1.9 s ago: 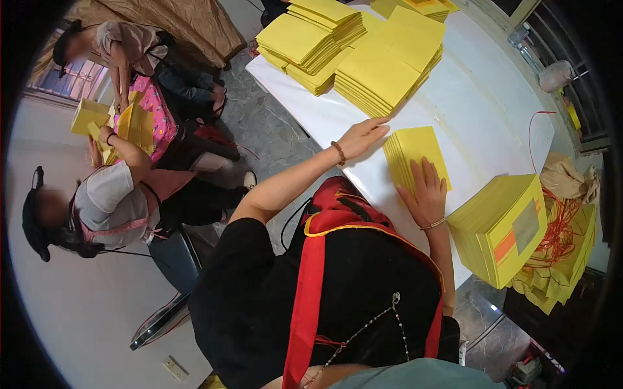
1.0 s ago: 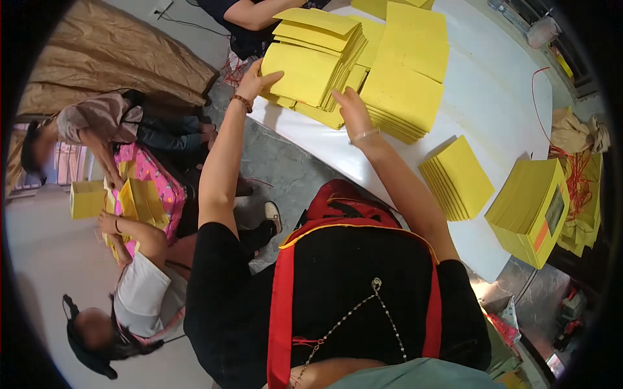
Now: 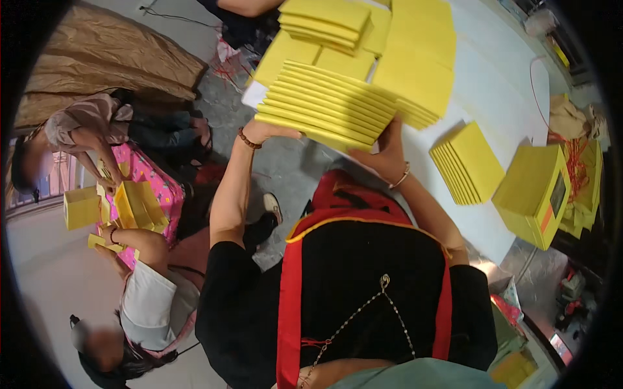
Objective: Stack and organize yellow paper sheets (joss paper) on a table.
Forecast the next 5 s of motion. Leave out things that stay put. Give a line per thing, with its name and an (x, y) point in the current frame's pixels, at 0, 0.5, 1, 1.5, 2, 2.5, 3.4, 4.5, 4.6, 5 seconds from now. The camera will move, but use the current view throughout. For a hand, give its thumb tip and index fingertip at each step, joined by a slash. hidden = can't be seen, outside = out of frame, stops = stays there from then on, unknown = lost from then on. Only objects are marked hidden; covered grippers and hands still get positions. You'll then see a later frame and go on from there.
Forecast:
stack of folded yellow joss paper: (327, 105) (390, 156) (392, 155) (403, 151) (395, 151) (403, 149) (390, 146) (397, 148) (408, 146) (402, 159)
left hand: (297, 136)/(301, 102) (364, 162)/(365, 118) (369, 172)/(364, 130) (384, 163)/(397, 119) (356, 127)/(358, 93) (355, 130)/(371, 100) (382, 167)/(365, 128) (396, 156)/(383, 117) (404, 158)/(392, 106) (397, 165)/(419, 133)
right hand: (350, 152)/(375, 105) (392, 196)/(430, 152) (400, 183)/(423, 152) (403, 202)/(450, 149) (391, 174)/(423, 124) (398, 170)/(428, 124) (393, 183)/(427, 124) (460, 204)/(480, 149) (447, 206)/(483, 156) (397, 185)/(434, 142)

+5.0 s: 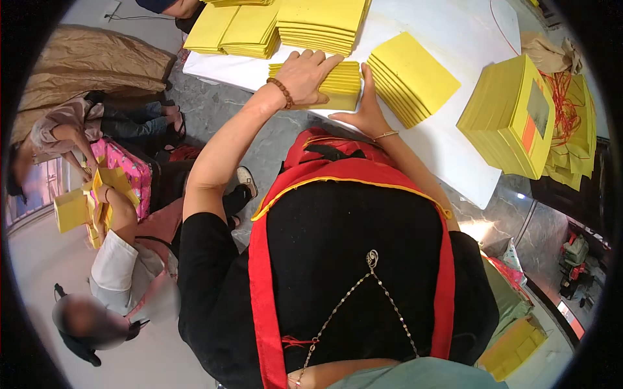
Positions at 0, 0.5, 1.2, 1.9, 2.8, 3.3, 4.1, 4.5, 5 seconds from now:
stack of folded yellow joss paper: (326, 86) (319, 86) (319, 79) (316, 80) (311, 75) (312, 72) (316, 77) (318, 75) (294, 69)
left hand: (324, 94)/(340, 56) (289, 123)/(275, 57) (299, 108)/(297, 71) (298, 106)/(284, 57) (288, 104)/(290, 71) (289, 78)/(289, 23) (299, 96)/(318, 44) (299, 90)/(319, 49) (275, 88)/(248, 38)
right hand: (332, 118)/(367, 67) (333, 107)/(357, 64) (328, 107)/(358, 61) (328, 108)/(364, 56) (323, 99)/(344, 63) (324, 100)/(343, 66) (319, 109)/(356, 53) (316, 102)/(343, 43) (310, 87)/(320, 35)

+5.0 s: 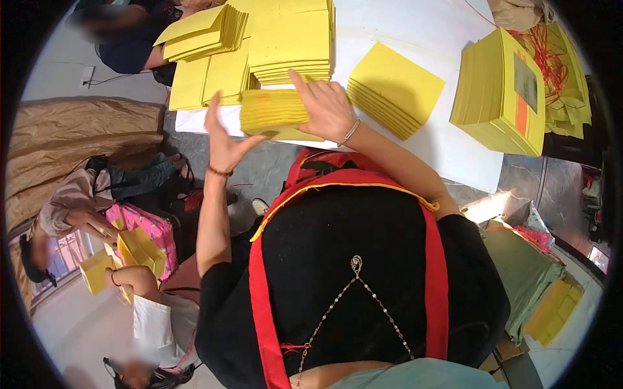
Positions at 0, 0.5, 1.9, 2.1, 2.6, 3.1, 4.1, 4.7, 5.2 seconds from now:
stack of folded yellow joss paper: (277, 113) (274, 106) (288, 101) (289, 104) (353, 106) (409, 57) (403, 70) (397, 77) (399, 85)
left hand: (265, 139)/(224, 97) (283, 145)/(269, 109) (289, 133)/(278, 99) (279, 133)/(280, 93) (341, 105)/(364, 88) (362, 9)/(372, 16) (387, 44)/(385, 40) (383, 54)/(380, 46) (397, 81)/(414, 57)
right hand: (298, 125)/(292, 73) (301, 134)/(300, 80) (300, 136)/(315, 77) (311, 126)/(330, 61) (389, 89)/(390, 50) (452, 61)/(440, 55) (441, 76)/(424, 72) (433, 80)/(422, 78) (412, 85)/(412, 78)

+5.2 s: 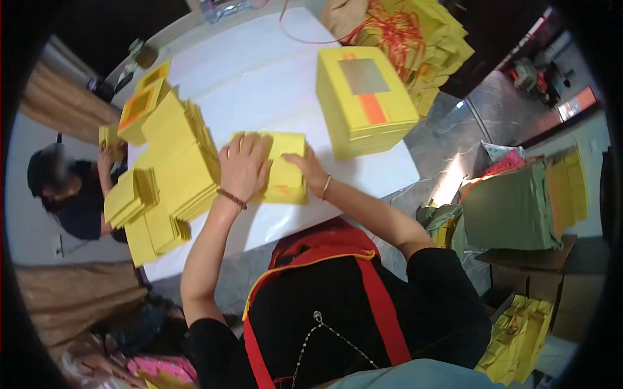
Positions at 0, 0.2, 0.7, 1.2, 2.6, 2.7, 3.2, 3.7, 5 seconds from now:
red plastic string: (288, 35) (288, 35) (288, 35) (288, 35) outside outside (269, 86) (262, 104) (279, 78)
left hand: (266, 163)/(266, 137) (266, 164)/(265, 145) (271, 166)/(269, 146) (255, 174)/(259, 160) (248, 177)/(249, 170) (250, 174)/(252, 167) (254, 160)/(231, 145) (241, 150)/(243, 159) (242, 155)/(243, 155)
right hand: (283, 156)/(283, 148) (283, 156)/(289, 146) (324, 182)/(319, 148) (417, 51)/(412, 49) outside outside (214, 129)/(214, 130) (239, 146)/(239, 145) outside

